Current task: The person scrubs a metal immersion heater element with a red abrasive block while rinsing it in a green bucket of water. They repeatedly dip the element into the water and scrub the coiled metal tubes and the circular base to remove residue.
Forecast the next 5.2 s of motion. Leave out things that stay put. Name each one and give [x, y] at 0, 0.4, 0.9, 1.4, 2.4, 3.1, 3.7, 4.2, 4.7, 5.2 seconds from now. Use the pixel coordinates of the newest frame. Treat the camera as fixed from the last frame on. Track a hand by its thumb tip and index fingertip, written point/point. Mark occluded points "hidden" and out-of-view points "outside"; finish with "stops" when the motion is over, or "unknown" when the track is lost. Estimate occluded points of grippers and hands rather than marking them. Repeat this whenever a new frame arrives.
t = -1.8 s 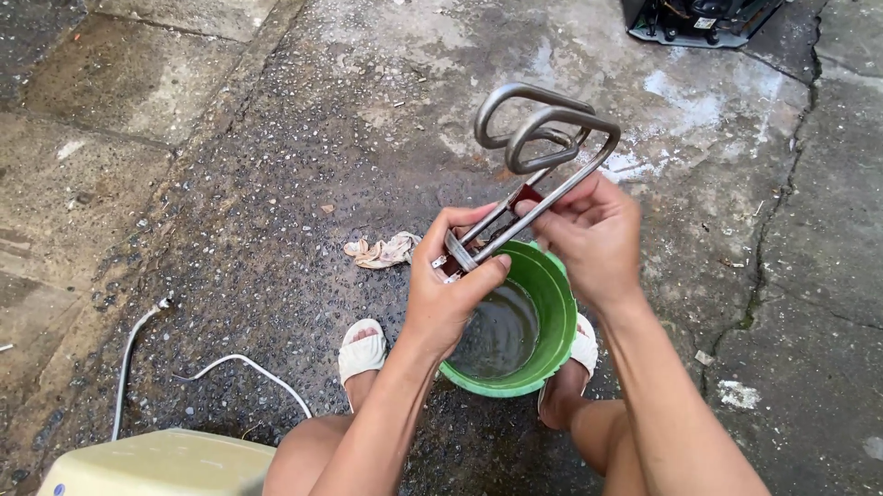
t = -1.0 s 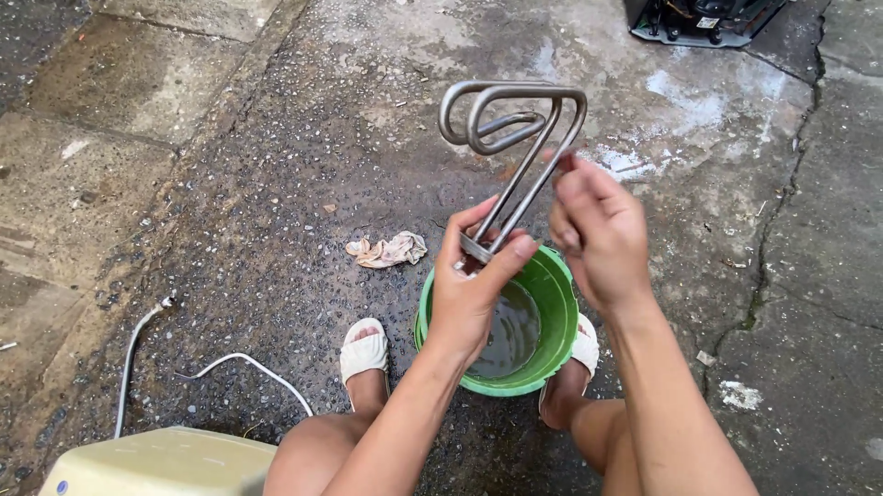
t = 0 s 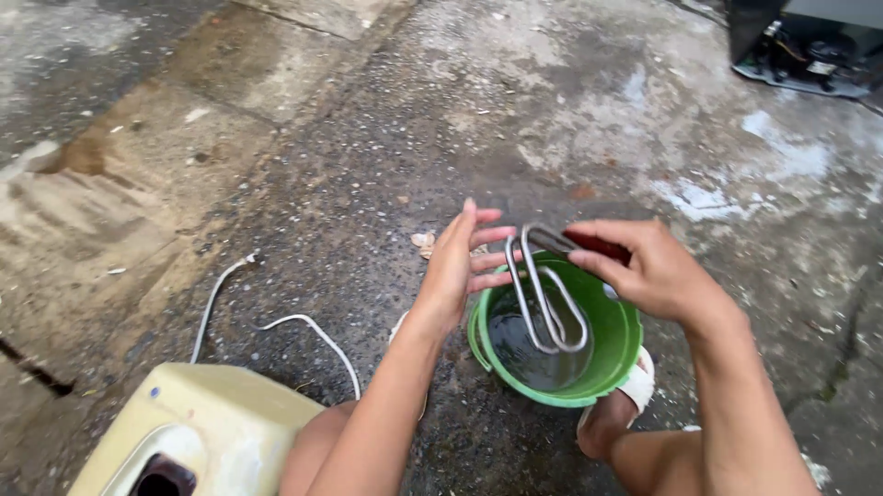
metal immersion heater element: [549, 276] [550, 302] [546, 194] [609, 206] [601, 204] [600, 210] [587, 212] [575, 213] [598, 207] [609, 213]
red abrasive block: [602, 247] [590, 260] [613, 213] [591, 210] [603, 226] [597, 239] hidden hidden [601, 233] [618, 237]
left hand: [480, 216]/[503, 223] [540, 257]/[541, 264] [490, 197]/[520, 203] [536, 199]/[572, 206] [520, 202]/[559, 203] [512, 205]/[554, 197] [502, 208]/[543, 201] [494, 208]/[533, 202] [522, 212]/[554, 198] [591, 221]/[584, 217]
right hand: [580, 261]/[562, 237] [574, 270]/[562, 248] [623, 221]/[608, 212] [600, 213]/[607, 215] [598, 209]/[600, 218] [581, 218]/[593, 224] [588, 210]/[598, 220] [593, 199]/[596, 211] [609, 204]/[607, 210] [612, 209]/[611, 210]

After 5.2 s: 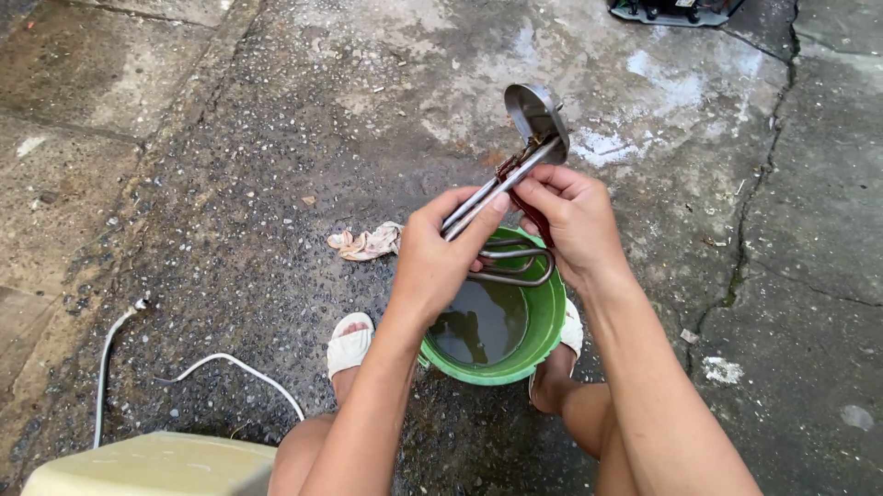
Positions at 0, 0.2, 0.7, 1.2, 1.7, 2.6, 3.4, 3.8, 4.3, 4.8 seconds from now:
metal immersion heater element: [513, 186] [501, 168] [496, 169] [503, 174] [478, 162] [479, 209] [462, 172] [494, 168] [519, 201] [516, 200]
red abrasive block: [528, 207] [530, 204] [534, 195] [535, 176] [597, 182] outside outside [562, 197] [531, 193] [502, 189]
left hand: [496, 200]/[490, 193] [498, 192]/[486, 184] [480, 186]/[472, 181] [481, 189]/[480, 186] [451, 176]/[456, 169] [437, 177]/[455, 170] [422, 183]/[448, 175] [442, 182]/[469, 180] [474, 197]/[492, 235] [448, 207]/[486, 207]
right hand: [517, 179]/[516, 180] [529, 169]/[524, 171] [529, 178]/[524, 178] [529, 172]/[528, 175] [576, 165]/[583, 160] [725, 326]/[671, 328] [761, 313]/[713, 216] [566, 184]/[545, 175] [516, 205]/[526, 203] [506, 200]/[513, 203]

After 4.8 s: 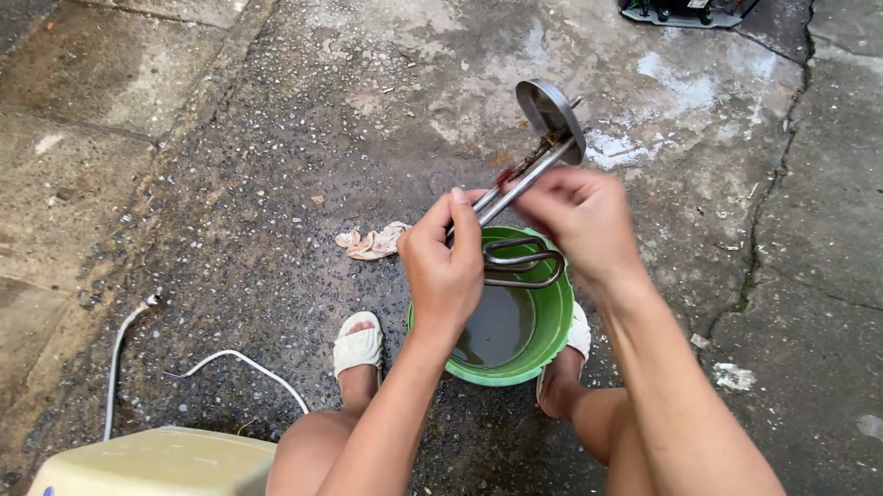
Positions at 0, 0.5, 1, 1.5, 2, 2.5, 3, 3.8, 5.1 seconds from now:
metal immersion heater element: [521, 190] [519, 190] [514, 195] [512, 189] [447, 117] [463, 141] [464, 154] [564, 71] [510, 113]
red abrasive block: [508, 182] [545, 200] [502, 185] [521, 213] [597, 185] [542, 189] [581, 197] [605, 159] [537, 214]
left hand: [456, 196]/[492, 198] [459, 197]/[492, 202] [450, 191]/[487, 205] [447, 190]/[480, 201] [405, 116]/[463, 123] [480, 155]/[490, 148] [460, 162]/[475, 161] [496, 155]/[481, 117] [463, 94]/[477, 147]
right hand: [511, 192]/[519, 195] [524, 192]/[530, 195] [514, 197]/[516, 194] [508, 197]/[511, 195] [600, 152]/[592, 159] [547, 174]/[536, 158] [599, 150]/[555, 144] [638, 121]/[594, 118] [534, 167]/[501, 180]

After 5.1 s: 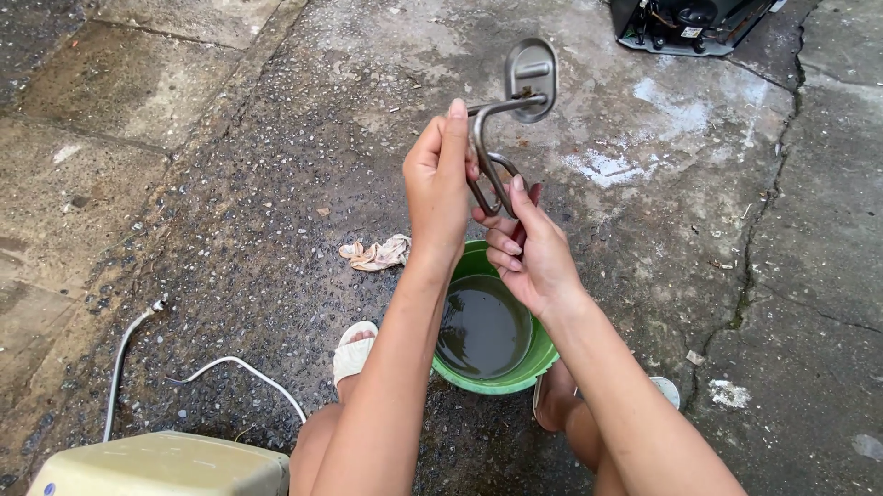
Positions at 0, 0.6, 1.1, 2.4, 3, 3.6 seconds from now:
metal immersion heater element: [499, 127] [497, 131] [460, 166] [455, 206] [400, 216] [353, 199]
red abrasive block: [526, 220] [562, 195] [541, 229] hidden [483, 290] hidden
left hand: [455, 108]/[468, 157] [455, 135]/[472, 160] [435, 134]/[465, 159] [427, 153]/[452, 157] [366, 163]/[387, 173] [308, 165]/[335, 156]
right hand: [522, 177]/[493, 189] [531, 186]/[533, 172] [496, 230]/[514, 204] [485, 198]/[476, 186] [481, 295]/[479, 290] [504, 354]/[506, 344]

